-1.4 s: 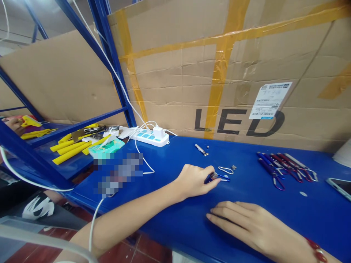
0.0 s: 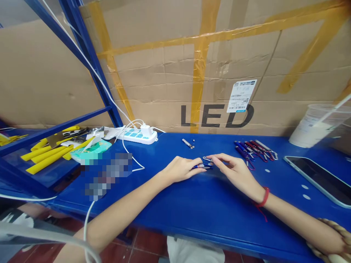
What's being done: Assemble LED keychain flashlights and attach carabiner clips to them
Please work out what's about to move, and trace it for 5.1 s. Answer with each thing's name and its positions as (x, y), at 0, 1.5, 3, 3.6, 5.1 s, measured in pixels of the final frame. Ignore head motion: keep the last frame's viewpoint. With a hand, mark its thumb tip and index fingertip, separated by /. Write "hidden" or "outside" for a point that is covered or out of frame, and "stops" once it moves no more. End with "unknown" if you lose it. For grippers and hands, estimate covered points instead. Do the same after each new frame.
blue flashlight body: (199, 167) (202, 170) (204, 181) (205, 182) (201, 163)
small silver end cap: (211, 162) (207, 170) (207, 183) hidden hidden
left hand: (205, 170)/(201, 166) (205, 174)/(202, 169) (207, 183)/(203, 181) (209, 184)/(201, 186) (205, 165)/(206, 166)
right hand: (211, 159)/(205, 158) (207, 170)/(208, 172) (208, 180)/(206, 186) (211, 182)/(213, 191) (205, 165)/(212, 180)

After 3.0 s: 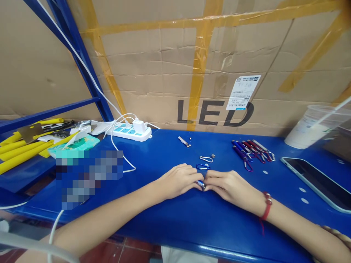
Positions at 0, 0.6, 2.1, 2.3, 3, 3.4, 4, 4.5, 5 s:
blue flashlight body: (200, 183) (202, 185) (198, 164) (198, 166) (197, 161) (198, 166) (199, 168) (200, 170) (194, 170)
small silver end cap: (204, 186) hidden hidden hidden (203, 162) (203, 167) (203, 168) (206, 170) (208, 181)
left hand: (204, 186)/(199, 183) (206, 188)/(198, 189) (203, 166)/(203, 167) (204, 168)/(205, 169) (203, 159)/(201, 162) (206, 164)/(205, 168) (206, 165)/(204, 171) (209, 170)/(203, 171) (206, 175)/(200, 172)
right hand: (205, 183)/(202, 190) (208, 186)/(210, 195) (203, 167)/(210, 183) (202, 168)/(208, 182) (206, 166)/(202, 162) (206, 167)/(203, 167) (203, 168)/(204, 169) (204, 172)/(207, 173) (202, 173)/(204, 173)

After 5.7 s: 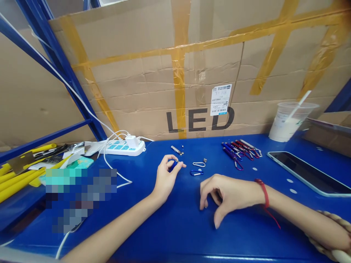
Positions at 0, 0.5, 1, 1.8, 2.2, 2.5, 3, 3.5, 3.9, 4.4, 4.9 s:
blue flashlight body: (173, 166) (179, 167) (179, 164) (179, 166) (179, 166) (180, 167) (180, 167) (181, 168) (182, 170) (182, 170) (179, 168)
small silver end cap: (201, 191) (202, 201) (201, 196) (200, 189) stops
left hand: (183, 161)/(178, 160) (188, 163)/(185, 164) (187, 164)/(185, 163) (190, 165)/(186, 165) (191, 165)/(186, 164) (192, 165)/(187, 165) (191, 165)/(187, 165) (192, 167)/(188, 166) (193, 169)/(191, 168) (193, 169)/(190, 168) (189, 167)/(187, 165)
right hand: (214, 227)/(201, 211) (202, 214)/(199, 203) (198, 191)/(194, 192) (197, 196)/(199, 191) (197, 193)/(196, 191) (197, 194)/(196, 191) (197, 195)/(196, 191) (197, 197)/(196, 191) (198, 196)/(196, 191) (198, 196)/(197, 192) (198, 193)/(197, 190)

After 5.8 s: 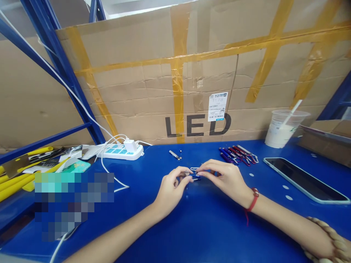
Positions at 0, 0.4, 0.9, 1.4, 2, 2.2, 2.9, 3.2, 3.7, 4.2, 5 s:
blue flashlight body: (185, 176) (190, 177) (188, 176) (189, 183) (190, 186) (190, 187) (188, 186) (187, 185) (189, 188) (189, 182) (188, 188)
small silver end cap: (197, 173) (200, 170) (196, 174) (195, 181) (195, 185) (195, 187) (193, 185) (194, 183) (193, 187) (194, 181) (195, 187)
left hand: (190, 175)/(192, 174) (190, 178)/(198, 179) (190, 176)/(196, 176) (191, 183)/(197, 182) (190, 187)/(196, 186) (190, 188)/(196, 188) (190, 186)/(196, 186) (191, 185)/(195, 186) (192, 188)/(197, 187) (190, 182)/(198, 183) (193, 187)/(201, 187)
right hand: (200, 171)/(197, 173) (202, 167)/(197, 170) (198, 172)/(197, 173) (196, 179)/(196, 181) (195, 187)/(201, 194) (194, 190)/(201, 194) (194, 188)/(197, 192) (194, 182)/(198, 189) (194, 188)/(199, 194) (193, 179)/(202, 190) (194, 186)/(197, 188)

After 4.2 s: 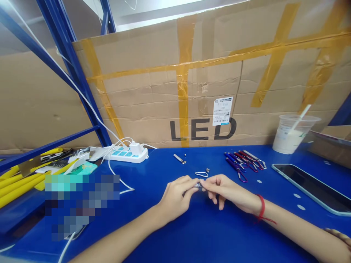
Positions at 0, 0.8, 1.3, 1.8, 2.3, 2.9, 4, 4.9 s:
left hand: (196, 187)/(203, 188) (198, 192)/(207, 192) (200, 193)/(207, 188) (199, 189)/(204, 182) (196, 180)/(199, 178) (198, 186)/(202, 188) (197, 193)/(198, 195) (198, 184)/(201, 180)
right hand: (199, 184)/(208, 195) (200, 191)/(203, 193) (197, 191)/(205, 197) (199, 187)/(205, 192) (204, 182)/(201, 178) (205, 184)/(203, 185) (198, 191)/(206, 198) (204, 184)/(202, 181)

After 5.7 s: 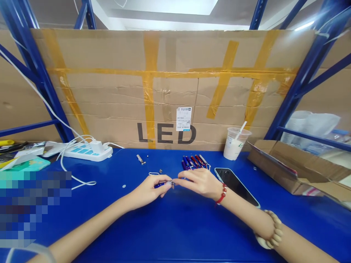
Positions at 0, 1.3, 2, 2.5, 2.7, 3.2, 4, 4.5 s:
blue flashlight body: (162, 185) (184, 194) (183, 193) (184, 190) (186, 189) (185, 185) (187, 193) (189, 195)
small silver end cap: (173, 183) (189, 194) (187, 192) (187, 190) (189, 188) (190, 185) (190, 193) (191, 194)
left hand: (172, 183)/(173, 191) (186, 194)/(189, 200) (184, 192)/(187, 197) (183, 191)/(186, 190) (185, 189)/(186, 188) (184, 184)/(187, 186) (183, 194)/(188, 194) (185, 196)/(190, 193)
right hand: (182, 179)/(175, 180) (189, 191)/(190, 194) (188, 190)/(189, 195) (189, 190)/(190, 192) (191, 187)/(191, 190) (192, 185)/(192, 188) (191, 189)/(196, 202) (187, 189)/(196, 205)

